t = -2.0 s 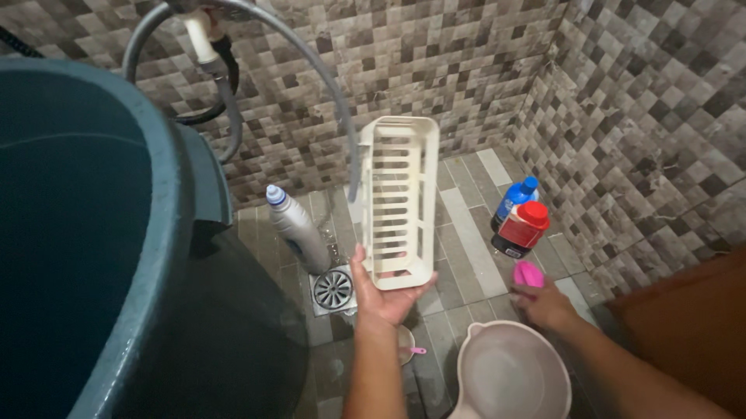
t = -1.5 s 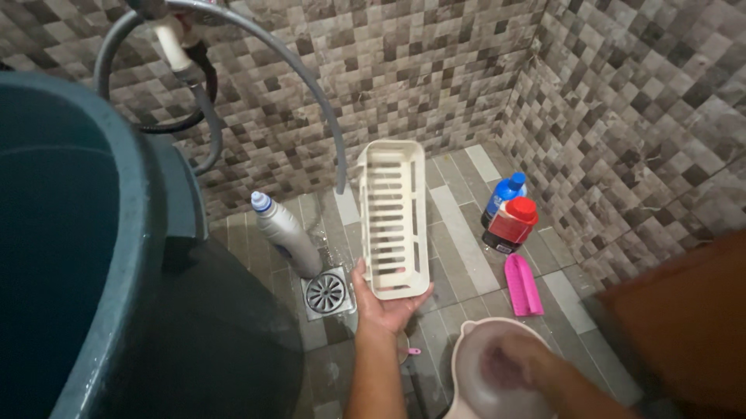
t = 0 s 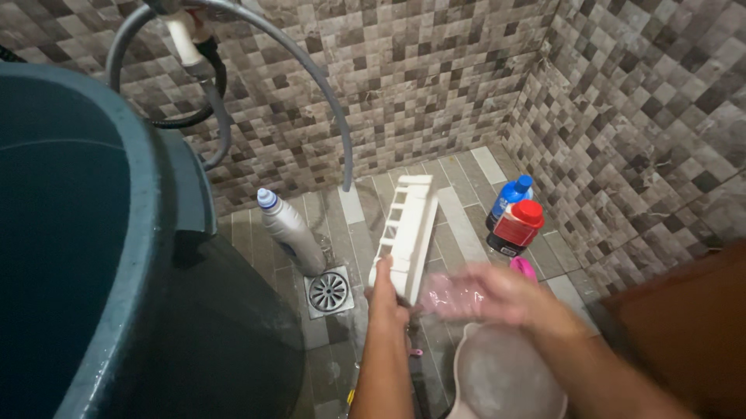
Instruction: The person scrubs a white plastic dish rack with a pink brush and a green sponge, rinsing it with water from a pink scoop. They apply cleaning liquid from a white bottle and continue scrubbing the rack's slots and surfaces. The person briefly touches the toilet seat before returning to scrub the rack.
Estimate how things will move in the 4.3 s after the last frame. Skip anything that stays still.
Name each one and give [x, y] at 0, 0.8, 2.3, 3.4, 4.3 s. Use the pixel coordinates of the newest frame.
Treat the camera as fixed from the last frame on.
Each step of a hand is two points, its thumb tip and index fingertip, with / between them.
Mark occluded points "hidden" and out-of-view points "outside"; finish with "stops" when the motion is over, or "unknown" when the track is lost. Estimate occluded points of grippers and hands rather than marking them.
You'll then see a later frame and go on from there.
white slotted plastic rack: [407, 237] [409, 237] [426, 229] [441, 242] [404, 238]
left hand: [388, 256]/[394, 262] [419, 267]/[375, 238] [459, 269]/[458, 259] [424, 240]/[419, 231] [391, 244]/[393, 245]
right hand: [453, 276]/[434, 283] [503, 366]/[493, 372] [502, 218]/[474, 230] [493, 360]/[487, 365] [502, 231]/[505, 240]

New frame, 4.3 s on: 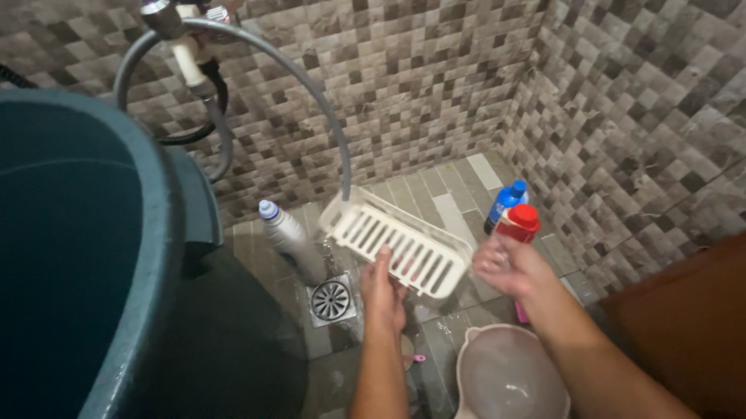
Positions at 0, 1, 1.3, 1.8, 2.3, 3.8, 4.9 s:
white slotted plastic rack: [397, 246] [424, 279] [406, 283] [430, 267] stops
left hand: [386, 252]/[387, 253] [409, 282]/[420, 278] [402, 283]/[410, 277] [390, 390]/[392, 371] outside outside outside
right hand: [494, 235]/[497, 244] [453, 228]/[437, 219] [406, 264]/[390, 256] [340, 357]/[309, 359] outside outside outside

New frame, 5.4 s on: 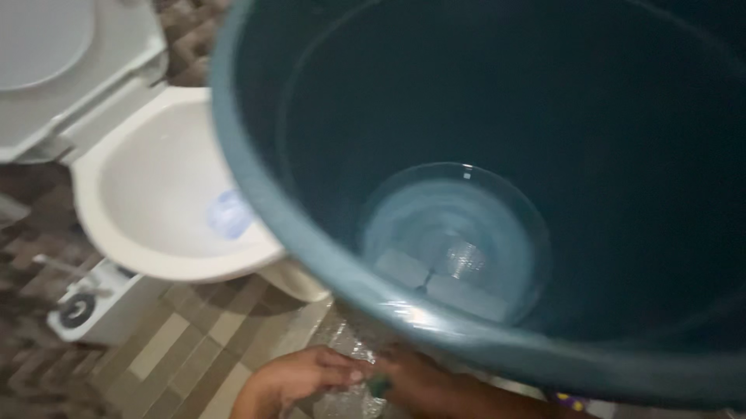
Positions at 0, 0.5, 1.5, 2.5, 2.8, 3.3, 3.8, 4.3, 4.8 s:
white slotted plastic rack: [699, 344] [699, 344] [699, 344] [699, 344] [699, 344] [699, 344] [699, 344] [699, 344] outside
green sponge: [378, 384] [642, 390] outside outside outside outside outside outside outside
white cleaner bottle: hidden hidden [737, 210] outside [735, 369] outside outside outside [709, 216]
left hand: [356, 378]/[368, 375] outside/[481, 410] [707, 229]/[639, 178] [724, 343]/[682, 284] [680, 354]/[637, 328] [720, 392]/[675, 362] [695, 346]/[659, 311] [664, 253]/[648, 203] [661, 226]/[604, 202]
right hand: [384, 389]/[374, 377] [642, 399]/[642, 415] outside outside outside outside outside outside outside

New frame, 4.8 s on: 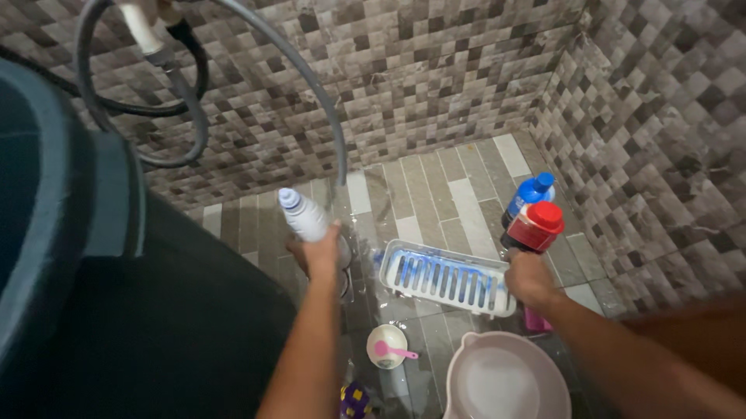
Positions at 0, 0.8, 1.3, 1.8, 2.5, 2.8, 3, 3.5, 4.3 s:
white slotted plastic rack: [448, 278] [423, 272] [411, 268] [412, 272] [407, 269] [412, 270] [410, 269] [405, 270] [419, 270]
green sponge: [483, 277] [468, 269] [446, 275] [410, 286] [403, 303] [403, 290] [422, 302] [438, 302] hidden
left hand: [335, 223]/[292, 232] [423, 312]/[385, 255] [419, 326]/[390, 263] [419, 330]/[381, 255] stops
right hand: [514, 273]/[507, 261] [477, 281]/[475, 273] [456, 294]/[456, 291] [426, 311]/[419, 298] [413, 321]/[404, 307] [410, 310]/[399, 296] [427, 305]/[427, 302] [444, 305]/[448, 304] [424, 297]/[421, 293]

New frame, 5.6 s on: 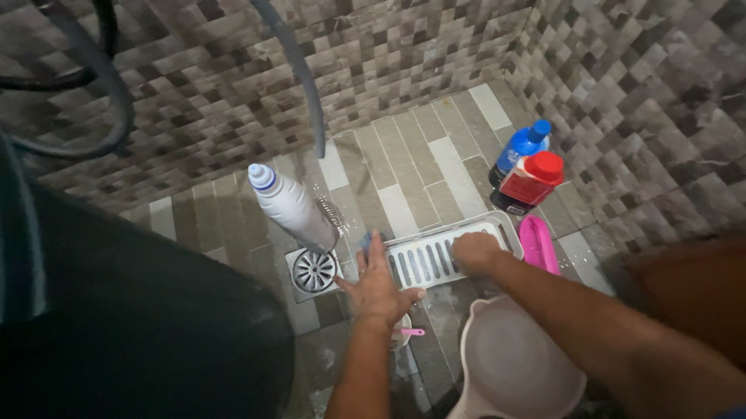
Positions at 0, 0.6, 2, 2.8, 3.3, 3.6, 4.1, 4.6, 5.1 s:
white slotted plastic rack: [444, 255] [450, 248] [448, 250] [449, 251] [442, 256] [445, 256] [428, 195] [460, 184] [468, 185]
green sponge: hidden hidden [391, 261] hidden hidden hidden hidden [444, 207] [443, 226]
left hand: [424, 298]/[370, 231] [419, 301]/[368, 231] [421, 302]/[367, 232] [417, 303]/[365, 231] [425, 299]/[366, 232] [422, 301]/[368, 234] [421, 245]/[381, 236] [484, 253]/[443, 218] [398, 250]/[427, 234]
right hand: [467, 261]/[465, 257] [404, 292]/[405, 286] [406, 271]/[402, 266] [400, 292]/[401, 289] [478, 268]/[473, 267] [480, 289]/[468, 271] [465, 233]/[457, 224] [479, 181]/[446, 190] [428, 267]/[415, 254]

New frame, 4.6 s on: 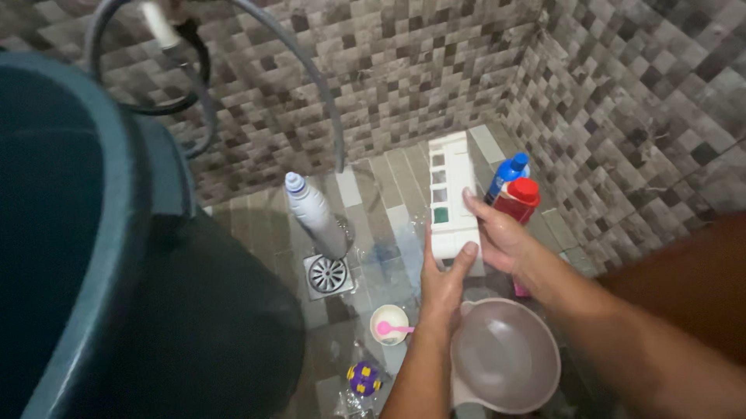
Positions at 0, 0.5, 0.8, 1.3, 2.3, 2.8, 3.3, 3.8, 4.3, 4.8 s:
white slotted plastic rack: [452, 196] [457, 196] [452, 206] [477, 209] [463, 194] [469, 194] [463, 200] [443, 209] [437, 233] [436, 247]
green sponge: [441, 214] [439, 229] [437, 238] [435, 263] hidden hidden hidden [479, 211] [477, 217] [466, 219]
left hand: [468, 246]/[439, 223] [402, 243]/[426, 234] [388, 247]/[419, 238] [404, 243]/[431, 236] [413, 241]/[431, 225] [424, 238]/[439, 227] [430, 235]/[441, 227] [471, 270]/[429, 231] [402, 241]/[434, 238] [404, 252]/[433, 254]
right hand: [466, 194]/[443, 202] [426, 260]/[416, 249] [449, 236]/[437, 229] [441, 246]/[429, 236] [432, 253]/[428, 234] [439, 247]/[438, 236] [439, 253]/[433, 241] [487, 205]/[476, 198] [477, 215]/[469, 205] [458, 217]/[455, 207]

